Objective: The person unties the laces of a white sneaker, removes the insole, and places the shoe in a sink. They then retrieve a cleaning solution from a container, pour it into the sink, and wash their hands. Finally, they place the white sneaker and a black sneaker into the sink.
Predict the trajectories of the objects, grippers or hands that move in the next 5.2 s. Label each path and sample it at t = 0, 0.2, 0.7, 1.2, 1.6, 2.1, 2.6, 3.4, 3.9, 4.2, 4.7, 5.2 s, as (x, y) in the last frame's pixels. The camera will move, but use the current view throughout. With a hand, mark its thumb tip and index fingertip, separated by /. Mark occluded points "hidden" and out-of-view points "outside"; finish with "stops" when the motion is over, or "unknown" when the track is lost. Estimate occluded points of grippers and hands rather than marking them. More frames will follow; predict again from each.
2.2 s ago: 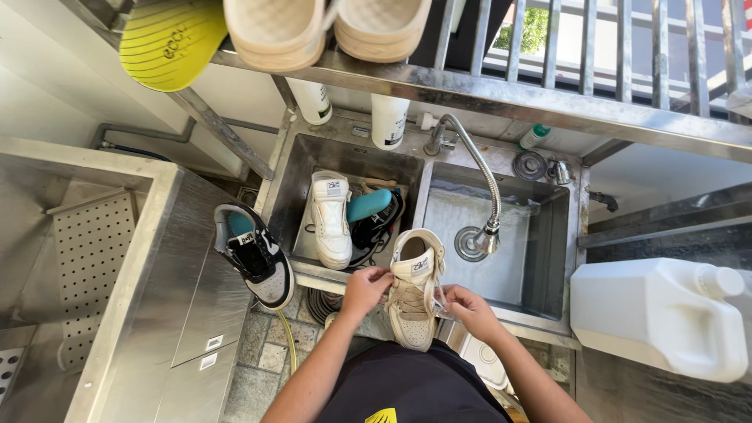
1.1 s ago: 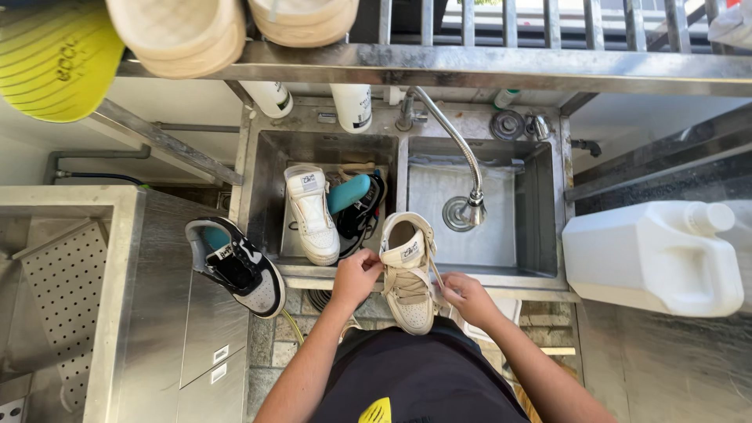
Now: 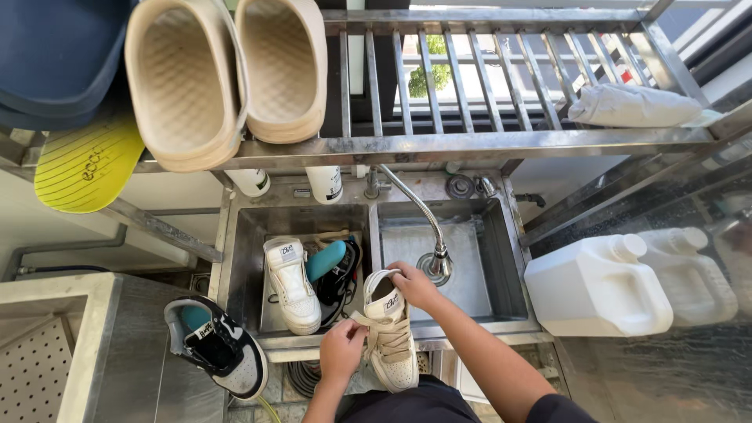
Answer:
cream high-top sneaker: (389, 329) (390, 330) (389, 337) (385, 334) (376, 330) (371, 328) (360, 333) (367, 322) stops
beige shoelace: (390, 338) (390, 339) (390, 345) (385, 343) (371, 345) (365, 342) (361, 332) (369, 329) (369, 331) (368, 335) (372, 333) (371, 329)
left hand: (363, 330)/(361, 331) (364, 345)/(364, 345) (363, 348)/(355, 337) (352, 323)/(361, 335) (321, 364)/(332, 362) (333, 356)/(343, 367) (318, 325)/(321, 335) (365, 347)/(344, 327) (341, 309)/(332, 317) (339, 292)/(328, 266) (355, 334)/(356, 328) (356, 325)/(348, 327)
right hand: (395, 276)/(389, 270) (394, 279)/(391, 268) (387, 283)/(383, 271) (375, 282)/(366, 271) (375, 279)/(362, 268) (364, 276)/(353, 268) (348, 315)/(357, 304) (399, 300)/(400, 290) (383, 323)/(380, 312) (386, 323)/(387, 319) (396, 312)/(399, 309) (411, 313)/(409, 310)

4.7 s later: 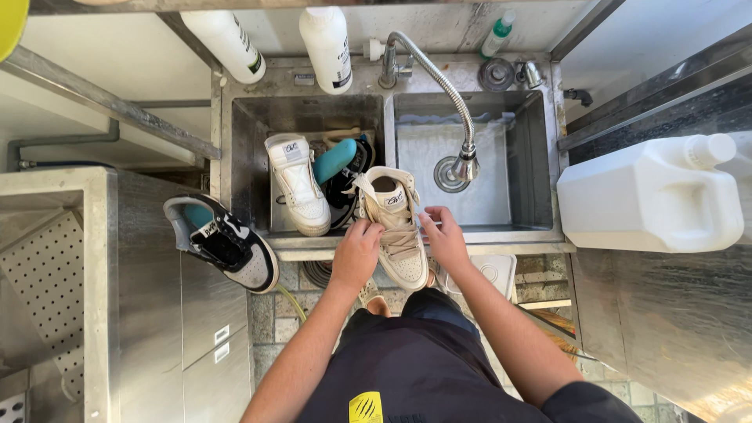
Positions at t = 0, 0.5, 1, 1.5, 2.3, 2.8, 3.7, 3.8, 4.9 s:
left hand: (380, 236)/(381, 230) (382, 227)/(372, 229) (364, 226)/(366, 229) (375, 226)/(370, 229) (372, 218)/(362, 215) (364, 230)/(359, 229) (377, 230)/(369, 236) (363, 234)/(363, 237) (355, 217)/(350, 221)
right hand: (424, 217)/(426, 213) (439, 218)/(437, 215) (443, 213)/(442, 219) (417, 216)/(418, 201) (417, 210)/(422, 208) (519, 212)/(516, 211) (409, 229)/(415, 218) (409, 228)/(417, 218) (431, 207)/(433, 205)

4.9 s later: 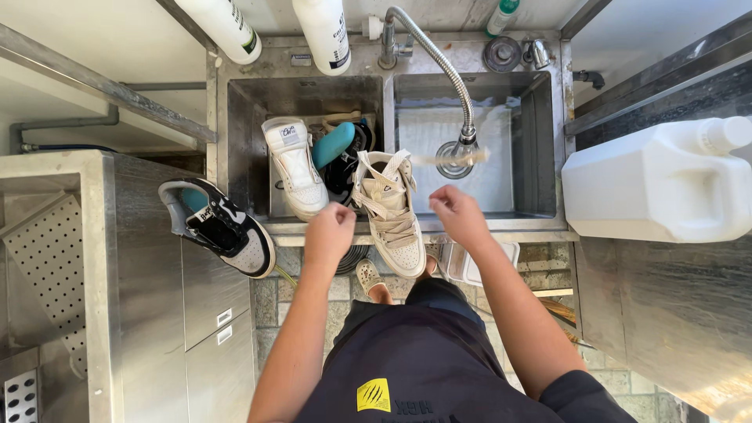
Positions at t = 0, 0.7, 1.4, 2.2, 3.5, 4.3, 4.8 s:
left hand: (353, 210)/(349, 215) (374, 228)/(375, 230) (373, 226)/(374, 226) (364, 227)/(368, 230) (371, 232)/(371, 232) (354, 236)/(356, 238) (353, 225)/(357, 227)
right hand: (431, 202)/(433, 199) (420, 222)/(420, 222) (430, 218)/(424, 221) (438, 219)/(437, 211) (487, 225)/(494, 224) (400, 193)/(417, 169) (405, 195)/(418, 197)

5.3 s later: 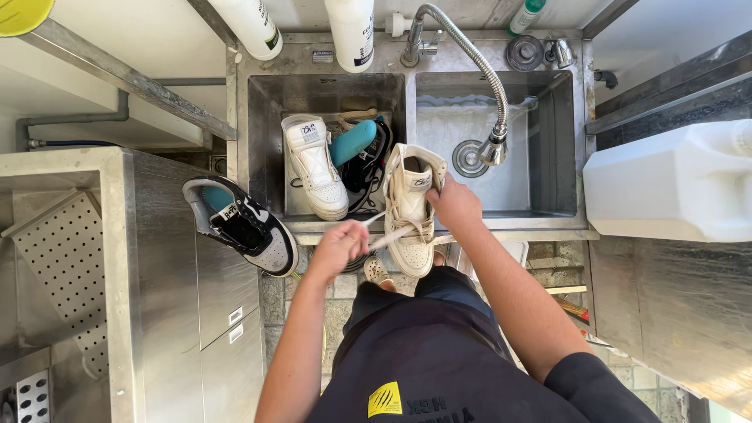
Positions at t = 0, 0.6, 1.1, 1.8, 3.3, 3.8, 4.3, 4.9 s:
cream high-top sneaker: (411, 209) (418, 211) (417, 209) (413, 214) (414, 213) (418, 238) (417, 214) (414, 213)
beige shoelace: (402, 230) (394, 242) (387, 241) (405, 236) (403, 190) (489, 211) (418, 234) (425, 218)
left hand: (361, 226)/(368, 241) (328, 260)/(352, 268) (315, 262)/(314, 281) (373, 236)/(374, 244) (386, 143)/(394, 155) (480, 205)/(482, 204) (397, 232)/(395, 226) (400, 224)/(394, 228)
right hand: (431, 192)/(444, 186) (439, 193)/(450, 174) (438, 190)/(446, 174) (432, 192)/(443, 174) (434, 259)/(444, 244) (427, 171)/(420, 165) (458, 223)/(450, 224) (455, 182)/(447, 160)

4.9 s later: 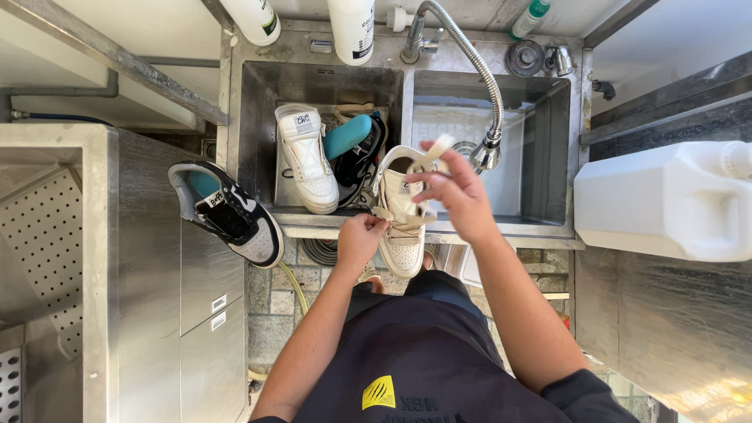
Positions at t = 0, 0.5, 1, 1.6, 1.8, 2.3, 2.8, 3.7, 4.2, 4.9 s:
cream high-top sneaker: (401, 211) (402, 210) (400, 213) (401, 219) (402, 218) (399, 220) (398, 223) (406, 228) (410, 226) (401, 219)
beige shoelace: (410, 217) (403, 224) (400, 229) (401, 236) (402, 234) (398, 236) (399, 239) (419, 244) (423, 240) (411, 241)
left hand: (386, 221)/(380, 225) (384, 224)/(382, 219) (385, 227)/(384, 220) (388, 235)/(382, 219) (390, 233)/(385, 224) (381, 230)/(374, 224) (382, 238)/(380, 234) (398, 248)/(401, 238) (399, 246)/(395, 244) (397, 248)/(388, 237)
right hand: (440, 183)/(433, 160) (427, 231)/(426, 222) (421, 229)/(416, 224) (417, 248)/(421, 236) (418, 246)/(424, 236) (410, 248)/(427, 232) (406, 255)/(419, 237) (433, 250)/(442, 237) (454, 237)/(456, 229) (407, 263)/(431, 229)

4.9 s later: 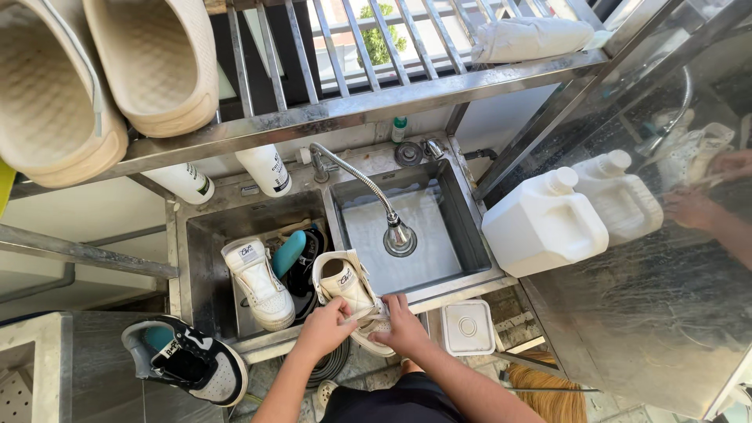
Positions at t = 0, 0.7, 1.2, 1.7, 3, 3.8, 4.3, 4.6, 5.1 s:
cream high-top sneaker: (353, 298) (343, 289) stops
beige shoelace: (365, 315) (363, 314) (351, 317) (348, 314) (351, 310) (324, 320) (375, 291) (382, 308) (381, 291)
left hand: (355, 327)/(345, 319) (374, 341)/(366, 335) (347, 343)/(348, 338) (325, 337)/(327, 335) (331, 319)/(332, 321) (253, 355)/(252, 350) (354, 311)/(354, 286) stops
right hand: (372, 337)/(384, 298) (372, 324)/(384, 295) (365, 324)/(383, 301) (364, 323)/(384, 302) (360, 328)/(380, 300) (377, 312)/(386, 288) (426, 288)/(425, 295) (409, 284)/(409, 297) (406, 269)/(405, 268)

